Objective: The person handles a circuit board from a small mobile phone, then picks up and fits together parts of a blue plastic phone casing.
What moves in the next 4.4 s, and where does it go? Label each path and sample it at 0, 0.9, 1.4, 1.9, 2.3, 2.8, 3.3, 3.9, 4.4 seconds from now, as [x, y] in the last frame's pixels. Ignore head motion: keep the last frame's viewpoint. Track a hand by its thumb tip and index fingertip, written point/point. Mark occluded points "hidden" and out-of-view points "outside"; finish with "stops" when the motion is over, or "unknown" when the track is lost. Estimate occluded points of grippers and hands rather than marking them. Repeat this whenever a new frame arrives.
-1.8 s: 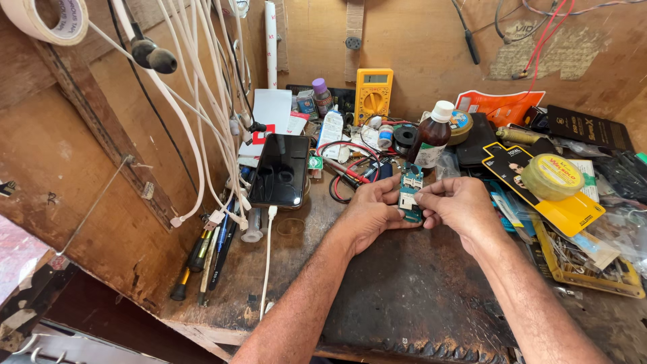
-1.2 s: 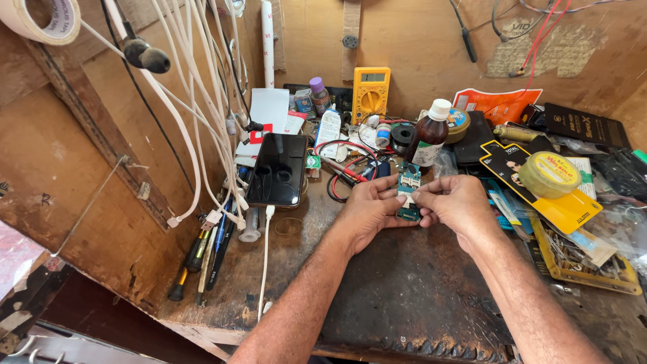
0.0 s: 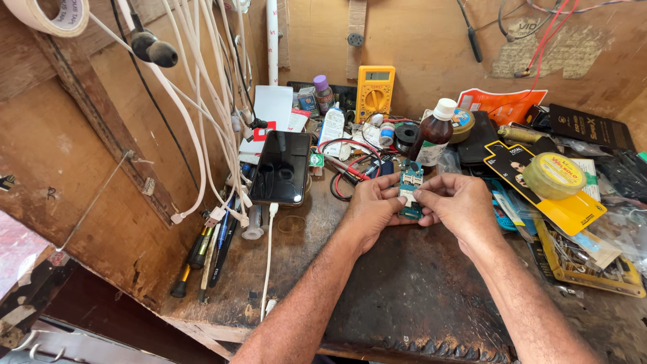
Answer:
left hand: [407, 197]/[410, 176] [407, 211]/[414, 173] [409, 209]/[413, 173] [406, 211]/[414, 173] stops

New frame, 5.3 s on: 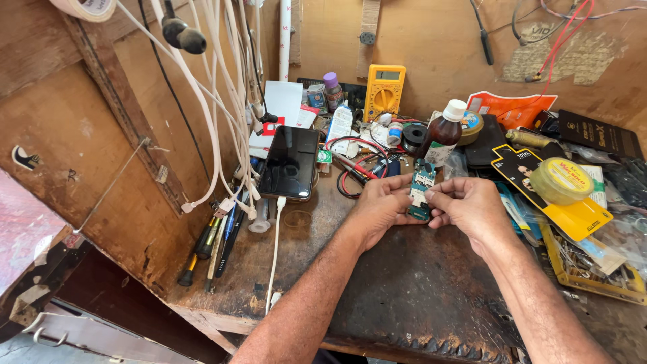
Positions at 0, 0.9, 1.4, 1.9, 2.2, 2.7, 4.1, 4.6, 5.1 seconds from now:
green phone circuit board: [422, 190] [420, 190] [420, 189] [421, 189] [421, 187] [421, 186] [418, 185] [414, 179] [421, 184]
small silver metal shield cover: [418, 198] [417, 198] [417, 199] [419, 197] [419, 195] [418, 196] [424, 194] [426, 187] [432, 187]
left hand: [412, 196]/[419, 177] [415, 195]/[419, 183] [414, 197]/[419, 182] [415, 196]/[418, 181] [415, 193]/[419, 178] [414, 194]/[418, 178] [406, 169]/[415, 166] [410, 179]/[408, 157] [419, 184]/[411, 166]
right hand: [428, 194]/[429, 197] [424, 195]/[426, 196] [424, 194]/[426, 194] [429, 192]/[427, 192] [437, 187]/[431, 194] [444, 189]/[437, 197] [446, 200]/[435, 190] [441, 198]/[440, 182] [440, 201]/[445, 174]

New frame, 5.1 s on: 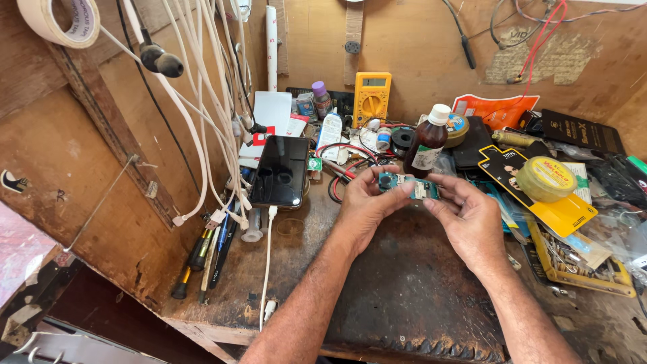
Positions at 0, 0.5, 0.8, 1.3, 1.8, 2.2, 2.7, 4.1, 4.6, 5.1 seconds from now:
green phone circuit board: [408, 187] [412, 198] [411, 199] [404, 197] [402, 200] [404, 200] [401, 195] stops
small silver metal shield cover: [419, 190] [419, 194] [419, 194] [412, 191] [411, 193] [413, 194] [433, 189] [415, 187] [405, 189] [404, 189]
left hand: [406, 187]/[398, 170] [409, 203]/[411, 179] [410, 203]/[415, 186] [403, 198]/[407, 182] [403, 199]/[407, 186] [405, 200]/[408, 188] [398, 193]/[401, 180] stops
right hand: [428, 204]/[431, 177] [429, 201]/[433, 171] [427, 199]/[433, 169] [429, 197]/[440, 182] [415, 207]/[424, 192] [413, 208]/[426, 191] [439, 191]/[442, 183] [421, 199]/[425, 183] [412, 199]/[416, 185] [410, 200]/[413, 185]

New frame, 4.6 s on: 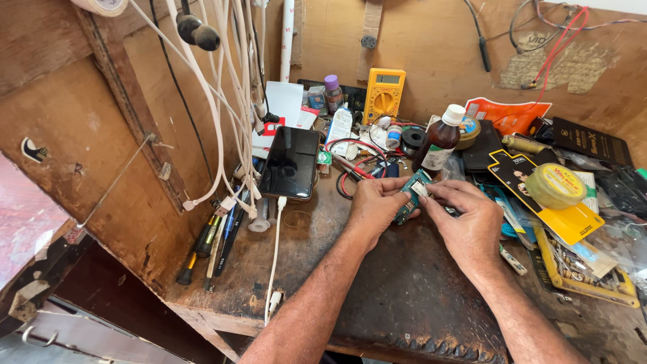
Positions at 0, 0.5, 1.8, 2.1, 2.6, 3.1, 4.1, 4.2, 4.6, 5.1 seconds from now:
right hand: [425, 199]/[431, 186] [424, 200]/[428, 186] [426, 199]/[430, 185] [424, 199]/[430, 185] [424, 200]/[427, 186] [423, 201]/[425, 188] [430, 208]/[418, 190] [435, 212]/[418, 191] [443, 209]/[429, 184] [449, 191]/[439, 188]

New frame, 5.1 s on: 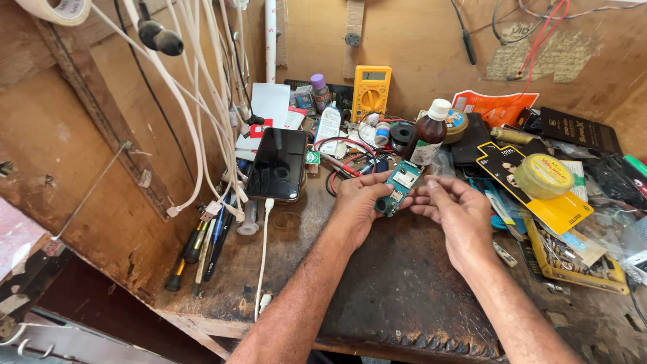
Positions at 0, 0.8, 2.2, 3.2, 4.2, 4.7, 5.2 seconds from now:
green phone circuit board: [398, 188] [406, 192] [403, 197] stops
small silver metal shield cover: [405, 178] [413, 184] [412, 189] [408, 187] [411, 191] stops
left hand: [392, 186]/[401, 174] [400, 189]/[408, 177] [401, 183]/[402, 183] [398, 183]/[402, 181] [405, 186]/[402, 182] [407, 187]/[405, 181] [410, 188]/[408, 182]
right hand: [433, 184]/[423, 182] [426, 185]/[420, 190] [423, 189]/[417, 190] [418, 193]/[417, 182] [415, 195]/[415, 187] [423, 189]/[417, 192] [428, 189]/[421, 193]

